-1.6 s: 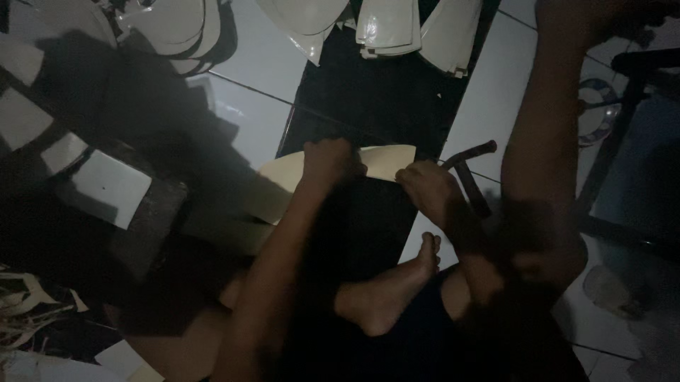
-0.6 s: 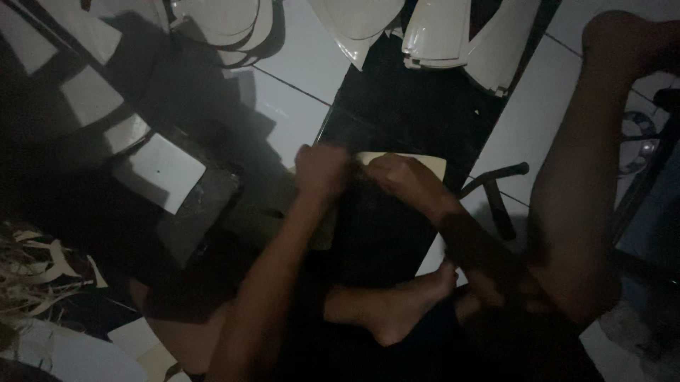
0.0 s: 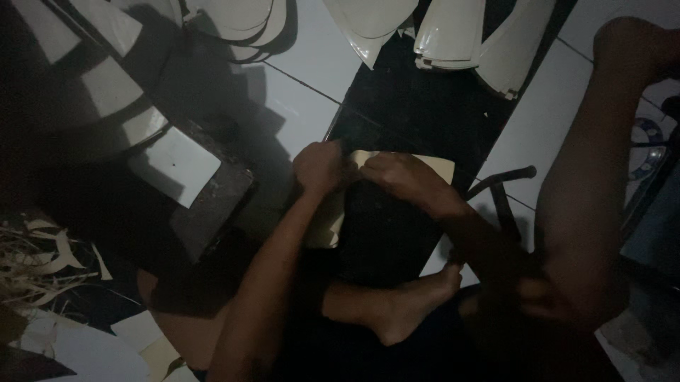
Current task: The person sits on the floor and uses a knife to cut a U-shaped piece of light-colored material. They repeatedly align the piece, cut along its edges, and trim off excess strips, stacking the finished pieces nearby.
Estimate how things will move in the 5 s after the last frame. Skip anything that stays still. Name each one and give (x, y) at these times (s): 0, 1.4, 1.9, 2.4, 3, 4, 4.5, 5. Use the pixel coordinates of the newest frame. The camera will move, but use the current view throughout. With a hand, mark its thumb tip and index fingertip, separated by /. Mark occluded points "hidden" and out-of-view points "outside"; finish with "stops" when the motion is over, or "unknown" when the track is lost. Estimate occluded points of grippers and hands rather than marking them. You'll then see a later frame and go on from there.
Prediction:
beige U-shaped shoe upper piece: (359, 160) (376, 168) (371, 164) (380, 167) (404, 171) (396, 167) (396, 165) (403, 164)
left hand: (351, 170)/(333, 159) (364, 176)/(366, 173) (363, 160)/(346, 144) (367, 157)/(349, 149) (391, 175)/(384, 158) (378, 163)/(370, 160) (380, 159)/(370, 156) (366, 137)/(365, 129)
right hand: (377, 174)/(370, 174) (389, 193)/(386, 180) (387, 172)/(378, 155) (414, 181)/(420, 155) (415, 188)/(427, 180) (399, 191)/(392, 172) (400, 192)/(392, 174) (401, 183)/(416, 157)

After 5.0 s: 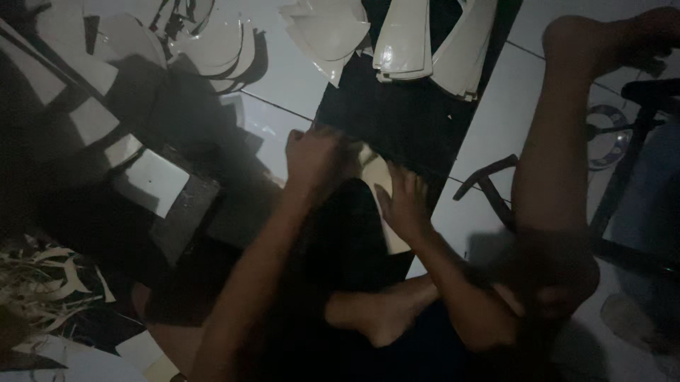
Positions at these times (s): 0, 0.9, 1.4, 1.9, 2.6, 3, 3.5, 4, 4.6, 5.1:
beige U-shaped shoe upper piece: (373, 170) (357, 167) (356, 166) (354, 166) (350, 161) (381, 175) (384, 162) (392, 166) (389, 167) (388, 204)
left hand: (334, 149)/(333, 142) (333, 184)/(318, 185) (344, 177)/(326, 171) (340, 173)/(318, 173) (321, 186)/(324, 179) (357, 175)/(356, 170) (357, 172)/(350, 172) (367, 168)/(360, 161) (362, 155)/(353, 162) (360, 164)/(353, 165)
right hand: (374, 187)/(385, 162) (368, 197)/(361, 176) (364, 200)/(355, 184) (366, 188)/(364, 176) (357, 179)/(354, 171) (385, 191)/(385, 179) (388, 181)/(387, 175) (388, 186)/(387, 182) (388, 182)/(389, 178) (377, 169)/(373, 162)

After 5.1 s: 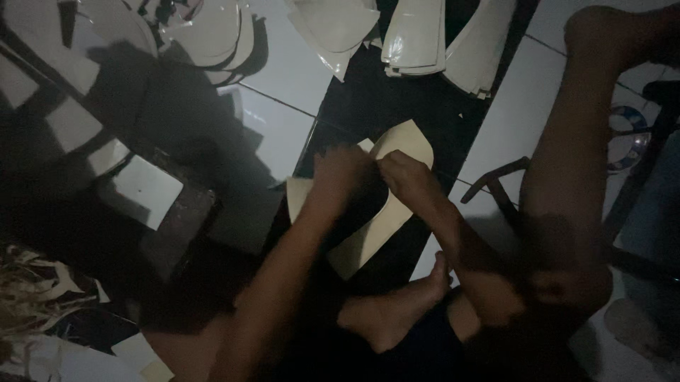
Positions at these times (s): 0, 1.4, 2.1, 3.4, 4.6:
beige U-shaped shoe upper piece: (391, 207) (388, 214) (387, 202) (385, 167) (384, 209)
left hand: (363, 165)/(356, 165) (359, 159)/(349, 156) (313, 161)/(309, 157) (290, 185)/(273, 178) (321, 200)/(319, 172)
right hand: (380, 171)/(377, 163) (375, 176)/(377, 169) (371, 173)/(370, 166) (310, 180)/(301, 182) (380, 170)/(379, 144)

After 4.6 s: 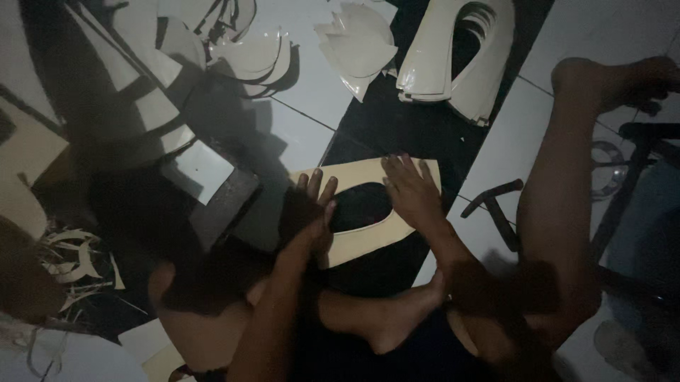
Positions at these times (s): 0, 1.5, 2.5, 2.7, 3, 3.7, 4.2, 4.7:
beige U-shaped shoe upper piece: (389, 218) (403, 214) (410, 212) (414, 209) (410, 195) (376, 135) (367, 134) (368, 136)
small dark hammer: (494, 207) (494, 207) (482, 202) (472, 205) (479, 210) (400, 229) (417, 153) (419, 174)
left hand: (331, 206)/(330, 180) (326, 197)/(317, 169) (329, 185)/(323, 177) (333, 188)/(325, 181) (331, 199)/(326, 190) (371, 254)/(376, 233) (372, 247)/(370, 246) (377, 242)/(374, 231)
right hand: (386, 181)/(386, 158) (422, 201)/(434, 178) (606, 55)/outside (527, 139)/(563, 148) (471, 211)/(474, 208) (385, 232)/(388, 221) (398, 153)/(401, 152) (395, 174)/(400, 173)

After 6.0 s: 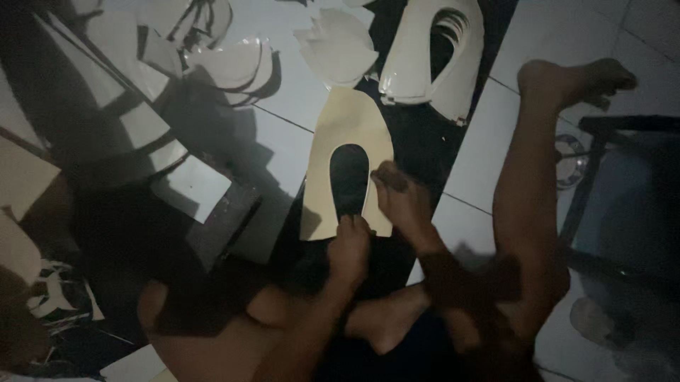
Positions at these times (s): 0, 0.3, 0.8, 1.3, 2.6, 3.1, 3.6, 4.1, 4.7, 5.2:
beige U-shaped shoe upper piece: (350, 136) (353, 136) (352, 133) (364, 141) (376, 216) (378, 223) (375, 209) (378, 213) (373, 209) (370, 221)
small dark hammer: (390, 179) (399, 152) (406, 150) (422, 194) (423, 221) (392, 185) (362, 121) (363, 116) (387, 136) (399, 220)
left hand: (367, 232)/(359, 228) (367, 223)/(356, 226) (361, 218)/(349, 224) (351, 227)/(343, 224) (352, 222)/(349, 216) (371, 215)/(372, 198) (373, 215)/(372, 193) (381, 213)/(379, 186) (375, 209)/(375, 185) (369, 220)/(365, 193)
right hand: (375, 177)/(379, 174) (380, 154)/(384, 151) (388, 151)/(392, 146) (405, 193)/(403, 188) (404, 219)/(405, 211) (374, 184)/(377, 178) (344, 125)/(349, 117) (346, 123)/(351, 118) (369, 138)/(367, 130) (379, 219)/(377, 206)

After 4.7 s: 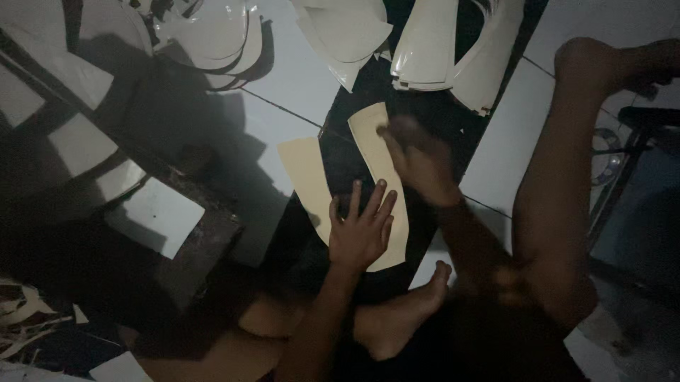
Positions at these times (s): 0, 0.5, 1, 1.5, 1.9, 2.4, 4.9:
beige U-shaped shoe upper piece: (388, 218) (383, 228) (352, 230) (358, 237) (380, 226) (375, 223) hidden
small dark hammer: (409, 136) (417, 232) (392, 258) (445, 232) (457, 213) (455, 208) (451, 215)
left hand: (390, 216)/(392, 190) (382, 226)/(379, 197) (351, 275)/(349, 242) (349, 273)/(350, 255) (360, 240)/(355, 215) (363, 255)/(358, 221) unknown
right hand: (388, 138)/(386, 128) (395, 234)/(393, 219) (374, 269)/(371, 251) (440, 243)/(444, 218) (456, 232)/(450, 210) (453, 228)/(445, 209) (460, 92)/(487, 68)

